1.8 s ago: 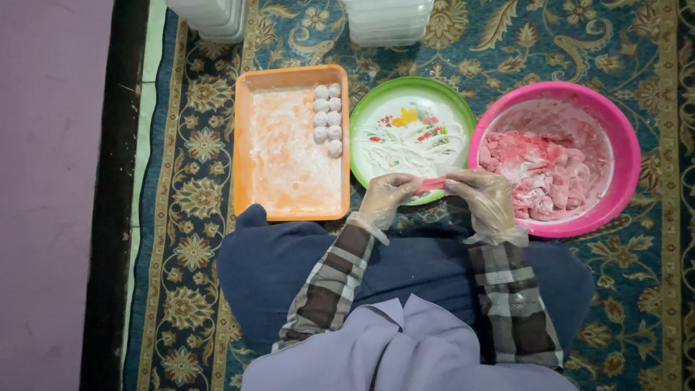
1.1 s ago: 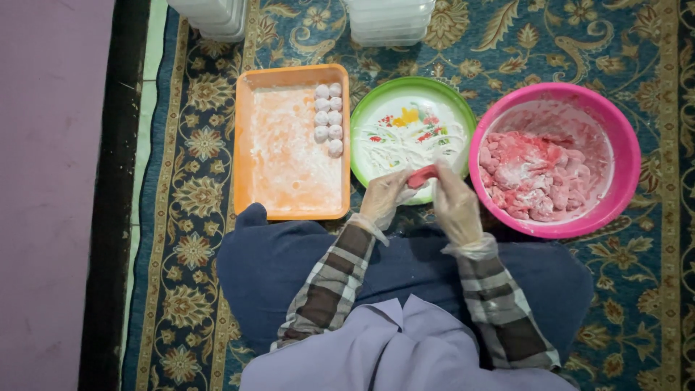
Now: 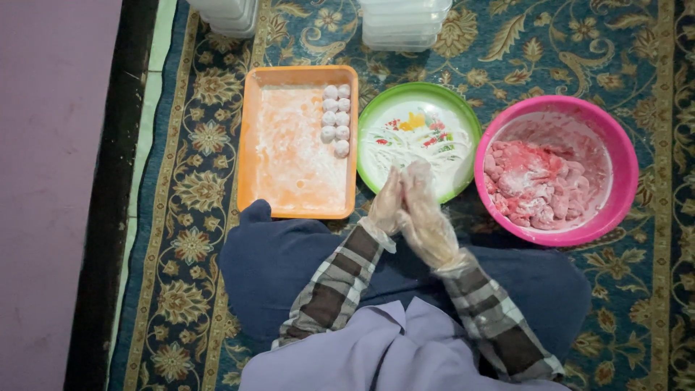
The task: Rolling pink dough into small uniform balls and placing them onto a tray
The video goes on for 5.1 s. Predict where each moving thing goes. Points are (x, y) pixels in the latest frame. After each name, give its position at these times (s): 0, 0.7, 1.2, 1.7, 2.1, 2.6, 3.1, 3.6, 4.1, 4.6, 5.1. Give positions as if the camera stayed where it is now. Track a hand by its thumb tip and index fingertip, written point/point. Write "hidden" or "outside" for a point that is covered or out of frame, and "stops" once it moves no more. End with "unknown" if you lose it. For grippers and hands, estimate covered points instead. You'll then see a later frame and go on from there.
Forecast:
small pink dough piece: (419, 183) (416, 187) (413, 192) (410, 198) (407, 203) (412, 201) (417, 199) (411, 212) (411, 210) (410, 207) (415, 204)
left hand: (396, 163)/(424, 163) (389, 169)/(419, 162) (396, 166)/(429, 162) (398, 171)/(428, 166) (389, 167)/(422, 160) (426, 199)/(411, 186) (393, 172)/(428, 165) (391, 169)/(432, 166) (398, 173)/(438, 169) (389, 171)/(425, 164) (406, 182)/(425, 170)
right hand: (399, 211)/(404, 175) (407, 209)/(424, 163) (380, 254)/(395, 191) (396, 203)/(404, 161) (397, 244)/(410, 196) (392, 225)/(398, 179) (405, 229)/(425, 183) (408, 253)/(418, 204) (392, 234)/(403, 182) (401, 242)/(420, 194) (390, 240)/(401, 184)

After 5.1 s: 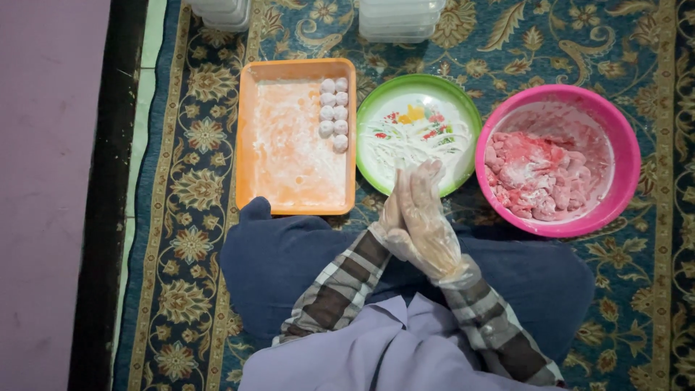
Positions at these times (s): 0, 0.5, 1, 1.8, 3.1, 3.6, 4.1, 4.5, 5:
left hand: (405, 176)/(424, 163) (396, 169)/(431, 160) (391, 164)/(429, 158) (389, 165)/(424, 157) (390, 166)/(423, 158) (437, 193)/(427, 163) (400, 171)/(429, 164) (404, 167)/(435, 162) (397, 166)/(430, 158)
right hand: (391, 234)/(400, 178) (410, 216)/(430, 169) (411, 259)/(419, 204) (411, 221)/(426, 176) (397, 250)/(414, 199) (400, 220)/(413, 169) (405, 225)/(427, 178) (387, 250)/(401, 185) (415, 212)/(433, 167)

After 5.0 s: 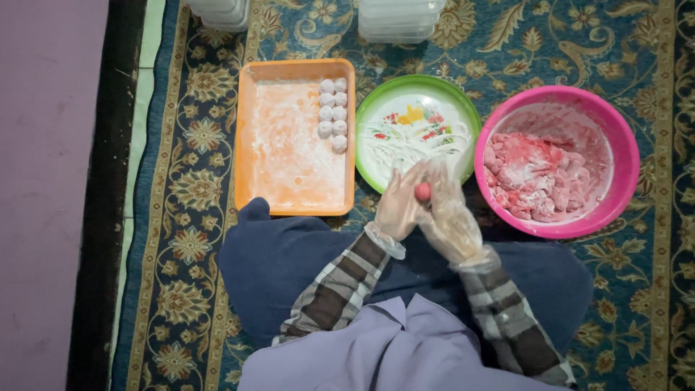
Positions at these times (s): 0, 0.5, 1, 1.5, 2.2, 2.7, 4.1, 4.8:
small pink dough piece: (422, 192) (409, 205) (426, 186) (428, 164) (421, 163) (421, 163) (423, 156) (413, 160)
left hand: (396, 167)/(429, 160) (391, 167)/(423, 159) (393, 166)/(422, 163) (346, 154)/(365, 146) (387, 160)/(382, 146) (404, 130)/(395, 117) (425, 164)/(419, 157) (414, 160)/(409, 155)
right hand: (415, 213)/(432, 169) (415, 233)/(423, 188) (418, 192)/(426, 173) (423, 166)/(422, 161) (468, 177)/(466, 163) (466, 173)/(464, 156) (468, 170)/(465, 154) (455, 175)/(454, 156)

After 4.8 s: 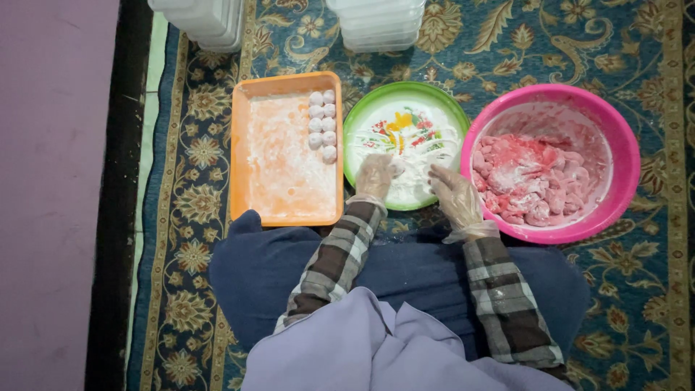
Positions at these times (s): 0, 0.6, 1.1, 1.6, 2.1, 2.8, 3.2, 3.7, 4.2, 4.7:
small pink dough piece: (396, 168) (397, 168) (406, 168) (396, 168) hidden hidden hidden (408, 180) (399, 175) (394, 170)
left hand: (397, 168)/(394, 164) (390, 167)/(392, 158) (410, 175)/(409, 167) (375, 162)/(377, 158) (376, 168)/(376, 162) (378, 169)/(378, 163) (382, 169)/(381, 162) (389, 176)/(386, 167) (409, 188)/(406, 176) (401, 173)/(392, 167)
right hand: (433, 183)/(433, 164) (429, 189)/(424, 176) (429, 189)/(424, 178) (407, 179)/(405, 168) (403, 184)/(399, 173) (428, 167)/(423, 154) (453, 163)/(456, 162) (438, 166)/(441, 171) (425, 181)/(426, 178) (418, 181)/(420, 178)

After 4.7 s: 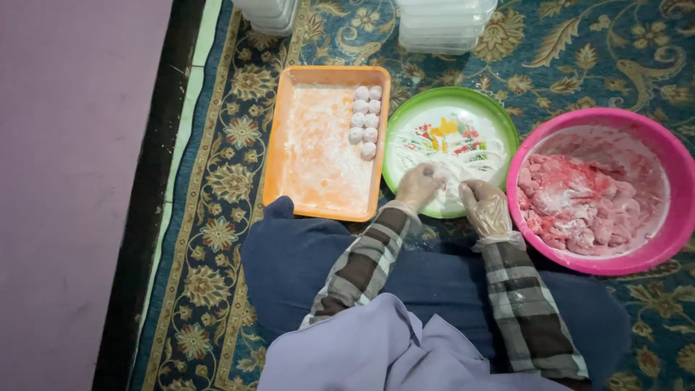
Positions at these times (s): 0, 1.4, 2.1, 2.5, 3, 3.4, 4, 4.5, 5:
small pink dough piece: (440, 174) (356, 147) (372, 148) stops
left hand: (442, 178)/(433, 170) (359, 147)/(352, 145) (364, 142)/(358, 133) (429, 182)/(423, 170) (520, 201)/(518, 188) (534, 195)/(536, 180) (533, 199)/(536, 174) (566, 209)/(577, 162) (558, 198)/(563, 171)
right hand: (463, 188)/(464, 185) (457, 184)/(456, 181) (588, 190)/(589, 185) (526, 185)/(533, 168) (536, 184)/(545, 180) (538, 184)/(544, 175) (545, 174)/(556, 177) (582, 185)/(585, 179) (547, 195)/(558, 170)

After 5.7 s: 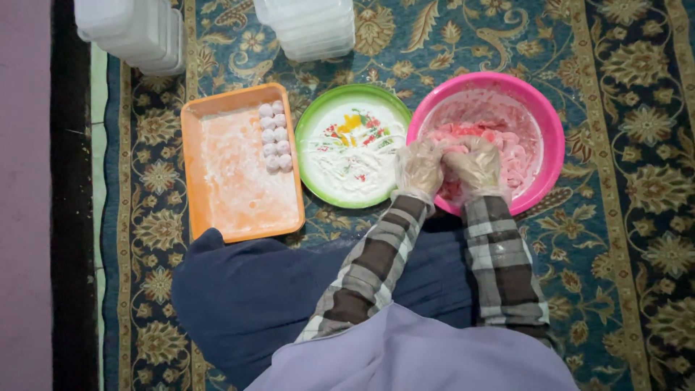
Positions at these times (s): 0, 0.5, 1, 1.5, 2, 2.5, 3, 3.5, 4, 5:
small pink dough piece: (443, 161) (449, 164) (445, 158) (446, 161) (445, 162) (418, 161) (347, 188) (351, 196) (354, 185) (354, 186)
left hand: (438, 166)/(445, 154) (439, 164)/(442, 162) (436, 166)/(436, 161) (445, 167)/(440, 163) (443, 171)/(442, 152) (406, 167)/(406, 153) (358, 194)/(356, 188) (347, 199)/(353, 190) (356, 194)/(355, 178) (355, 188)/(355, 186)
right hand: (446, 156)/(446, 152) (452, 163)/(451, 157) (431, 163)/(438, 147) (446, 170)/(450, 169) (454, 164)/(454, 161) (426, 162)/(420, 155) (353, 195)/(357, 185) (348, 207)/(350, 187) (357, 185)/(362, 178) (347, 192)/(355, 181)

